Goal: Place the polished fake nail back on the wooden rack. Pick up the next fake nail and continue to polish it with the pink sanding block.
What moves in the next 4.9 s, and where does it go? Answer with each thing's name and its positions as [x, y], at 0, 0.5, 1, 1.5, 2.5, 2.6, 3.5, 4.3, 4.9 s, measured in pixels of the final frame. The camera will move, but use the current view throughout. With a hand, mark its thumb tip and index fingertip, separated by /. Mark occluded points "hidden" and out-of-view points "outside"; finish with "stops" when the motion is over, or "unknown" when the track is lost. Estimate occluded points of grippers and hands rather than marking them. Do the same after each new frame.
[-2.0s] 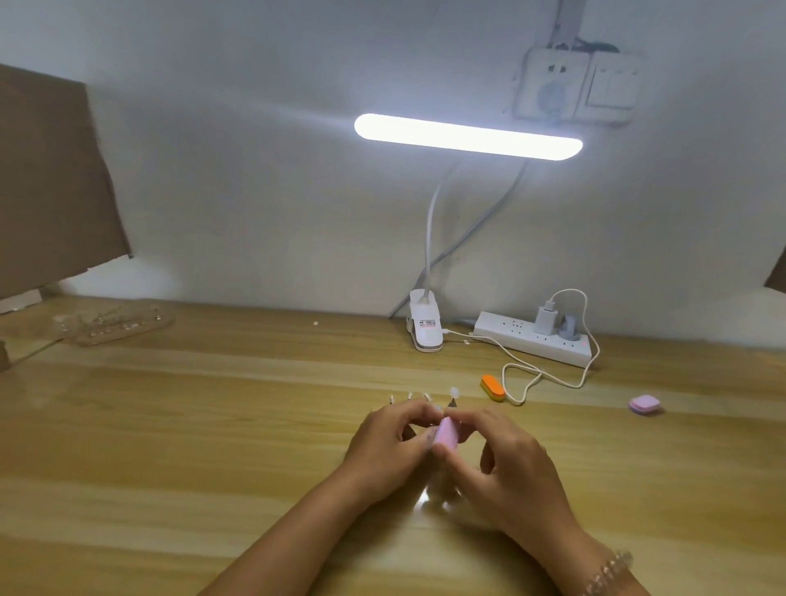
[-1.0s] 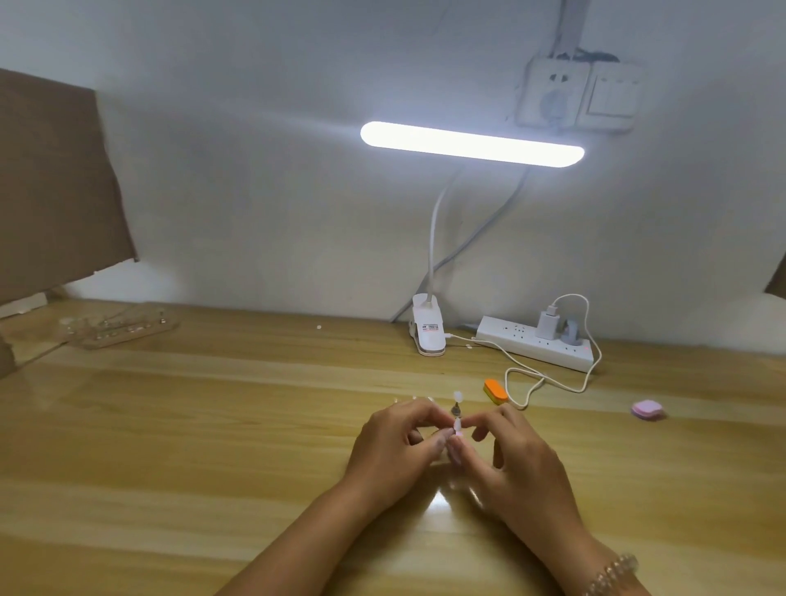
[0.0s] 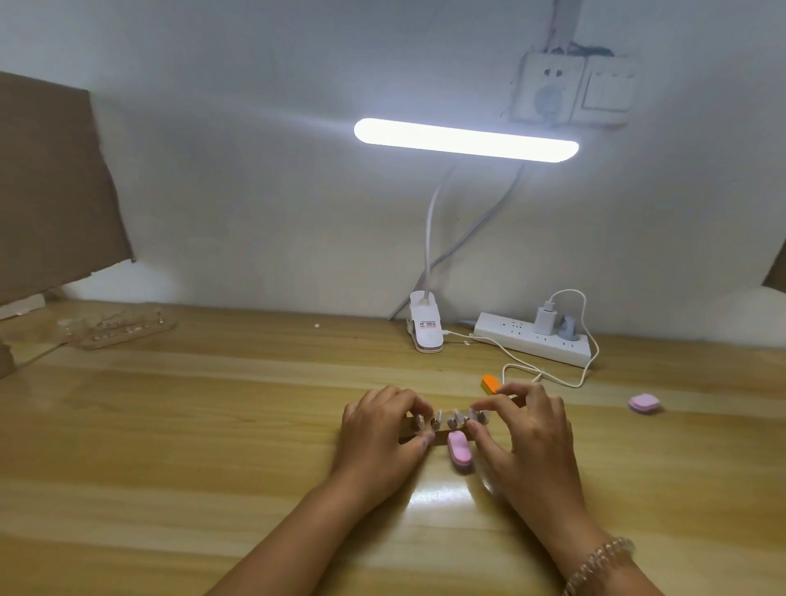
pink sanding block: [459, 449] [459, 449] [459, 449] [467, 446] [461, 433] [449, 444] [459, 430] [445, 438] [456, 430]
fake nail on a metal stand: [468, 419] [463, 421] [447, 404] stops
fake nail on a metal stand: [453, 420] [452, 421] [461, 422] [441, 428] [446, 434] [435, 441] [443, 432] stops
fake nail on a metal stand: [437, 419] [435, 416] hidden hidden [418, 402] stops
left hand: [431, 428]/[432, 412] [430, 424]/[429, 409] [462, 449]/[459, 428] [441, 440]/[430, 434] [447, 446]/[460, 441] [445, 447]/[460, 441] [440, 435]/[452, 436] [440, 434]/[452, 436] [450, 449]/[455, 451]
right hand: [473, 432]/[476, 415] [457, 438]/[460, 421] [454, 439]/[463, 428] [454, 451]/[453, 439] [446, 451]/[464, 443] [440, 457]/[459, 448] [444, 450]/[460, 435] [438, 459]/[453, 442] [444, 444]/[463, 439]

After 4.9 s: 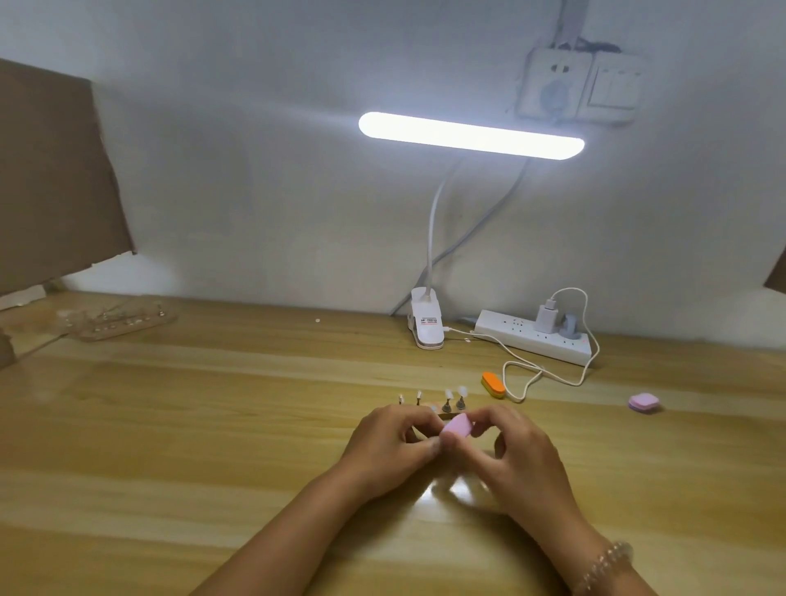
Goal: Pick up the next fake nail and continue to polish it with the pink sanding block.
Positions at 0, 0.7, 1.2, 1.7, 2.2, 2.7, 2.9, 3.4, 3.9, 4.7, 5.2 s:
pink sanding block: [457, 426] [450, 431] [446, 433] [446, 435] [444, 438] [446, 433] [452, 427] [450, 433] [448, 438] [456, 423] [460, 428]
left hand: [450, 445]/[456, 447] [445, 436]/[455, 435] [438, 428]/[451, 427] [436, 428]/[454, 428] [437, 425]/[457, 426] [439, 425]/[454, 435] [439, 427]/[450, 436] [441, 424]/[451, 433] [440, 423]/[453, 430] [444, 432]/[457, 432] [449, 437]/[456, 434]
right hand: [444, 441]/[463, 435] [445, 443]/[457, 435] [437, 452]/[452, 434] [436, 460]/[450, 434] [438, 464]/[447, 429] [437, 462]/[440, 420] [442, 453]/[449, 419] [440, 459]/[453, 431] [436, 464]/[447, 428] [446, 438]/[456, 422] [444, 443]/[463, 434]

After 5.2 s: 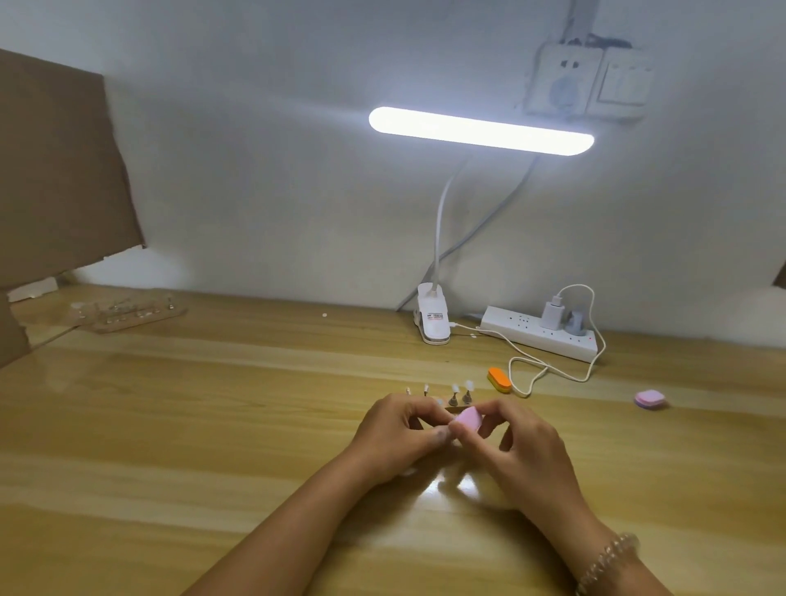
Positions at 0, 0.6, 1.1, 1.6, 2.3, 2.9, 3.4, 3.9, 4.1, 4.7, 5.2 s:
pink sanding block: [467, 420] [461, 429] [460, 436] [456, 440] [462, 421] stops
left hand: [456, 429]/[463, 426] [454, 432]/[464, 429] [450, 433]/[463, 428] [447, 434]/[462, 430] [442, 420]/[457, 424] [448, 419]/[460, 427] [445, 424]/[456, 436] [456, 437]/[460, 436] stops
right hand: [451, 435]/[470, 427] [444, 445]/[471, 430] [445, 454]/[465, 432] [446, 461]/[457, 432] [451, 442]/[461, 417] [446, 448]/[465, 427] [449, 440]/[453, 414] [443, 441]/[450, 424] [451, 435]/[466, 431] stops

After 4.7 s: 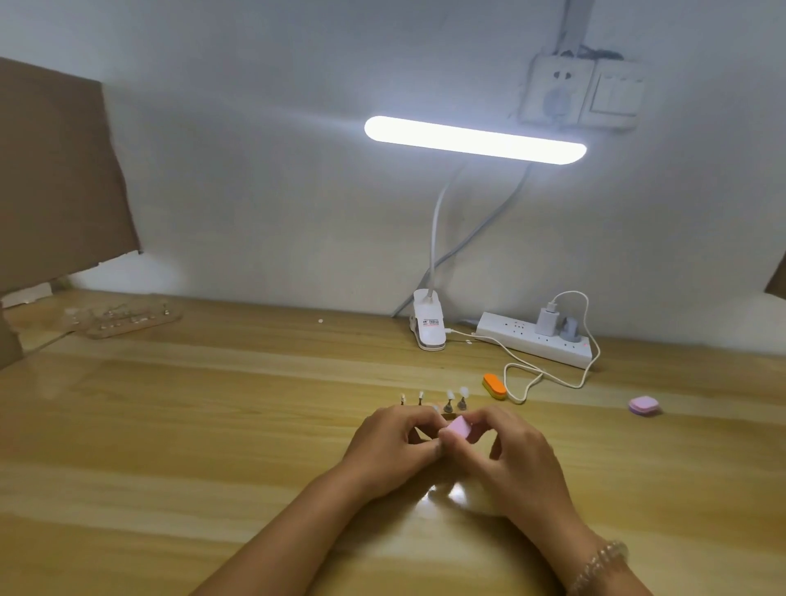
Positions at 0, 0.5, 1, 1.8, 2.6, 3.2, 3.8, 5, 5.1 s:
left hand: [454, 445]/[458, 443] [452, 447]/[460, 444] [450, 446]/[458, 440] [446, 441]/[456, 438] [442, 434]/[450, 438] [438, 427]/[454, 430] [441, 426]/[453, 436] [439, 428]/[448, 436] [445, 428]/[453, 439]
right hand: [445, 439]/[461, 437] [442, 442]/[458, 438] [443, 443]/[460, 439] [447, 438]/[463, 435] [446, 438]/[459, 431] [437, 451]/[449, 430] [451, 434]/[464, 420] [437, 447]/[443, 419] [452, 430]/[459, 414]

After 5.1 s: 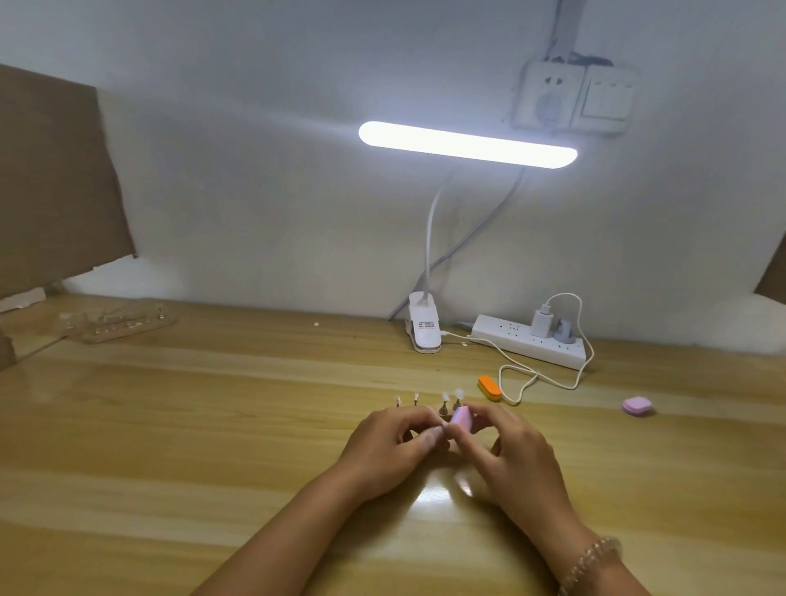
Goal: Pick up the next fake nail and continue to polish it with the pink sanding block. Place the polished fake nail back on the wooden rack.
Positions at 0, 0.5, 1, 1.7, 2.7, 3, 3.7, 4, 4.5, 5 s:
pink sanding block: [461, 419] [453, 424] [442, 434] [442, 440] [465, 443] stops
fake nail on a metal stand: [445, 404] [445, 404] [445, 404] [445, 404] [445, 404] [445, 404] [461, 420] [461, 421] [450, 403] [450, 403]
fake nail on a metal stand: [443, 426] [439, 428] [432, 429] [432, 430] [448, 426] [452, 424] [451, 423] [451, 423] [436, 403] [436, 403]
fake nail on a metal stand: [415, 399] [415, 399] [415, 399] [415, 399] [415, 399] [421, 407] [434, 426] [437, 427] [441, 432] [454, 424]
left hand: [440, 430]/[448, 441] [435, 428]/[446, 435] [437, 425]/[447, 436] [436, 427]/[452, 430] [445, 434]/[455, 432] [450, 433]/[451, 416] [429, 429]/[434, 417] [432, 431]/[437, 417] [423, 420]/[424, 404] [451, 443]/[451, 422]
right hand: [447, 432]/[454, 416] [441, 437]/[451, 419] [432, 456]/[444, 428] [434, 462]/[438, 423] [445, 444]/[450, 433] [448, 442]/[454, 433] [458, 441]/[465, 425] [458, 437]/[462, 420] [440, 452]/[447, 441] [450, 430]/[463, 433]

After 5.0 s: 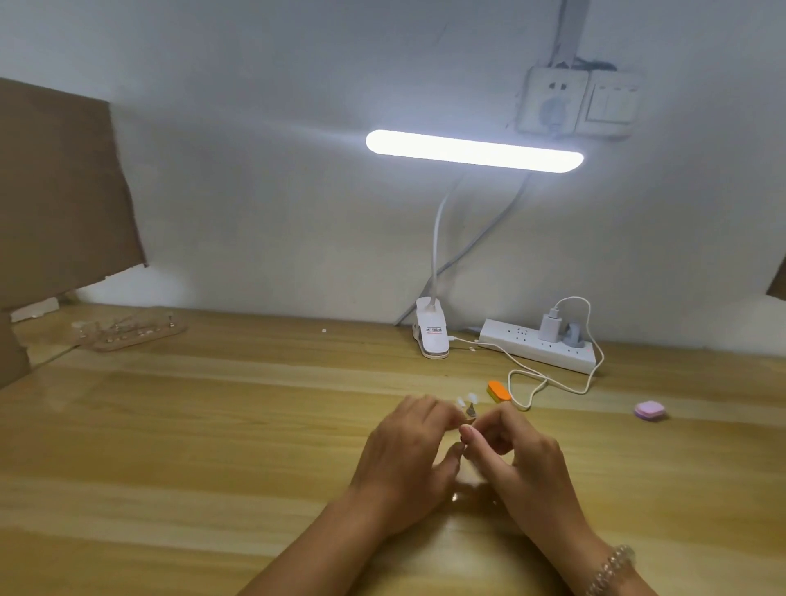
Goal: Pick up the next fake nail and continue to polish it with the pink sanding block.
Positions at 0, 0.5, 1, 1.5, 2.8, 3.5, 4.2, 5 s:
pink sanding block: [480, 452] [482, 454] [472, 444] [470, 438] [471, 432] [461, 435] stops
fake nail on a metal stand: [465, 430] [453, 438] [456, 447] [452, 442] [457, 435] [446, 434] stops
left hand: [462, 449]/[461, 428] [452, 449]/[457, 446] [455, 451]/[464, 449] [448, 448]/[462, 443] [445, 437]/[458, 440] [442, 435]/[455, 443] [439, 432]/[455, 441] [447, 432]/[460, 443]
right hand: [461, 435]/[475, 439] [459, 450]/[466, 429] [457, 453]/[461, 432] [458, 459]/[469, 426] [459, 450]/[475, 432] [450, 459]/[461, 430] [452, 458]/[461, 434] [449, 470]/[467, 442]

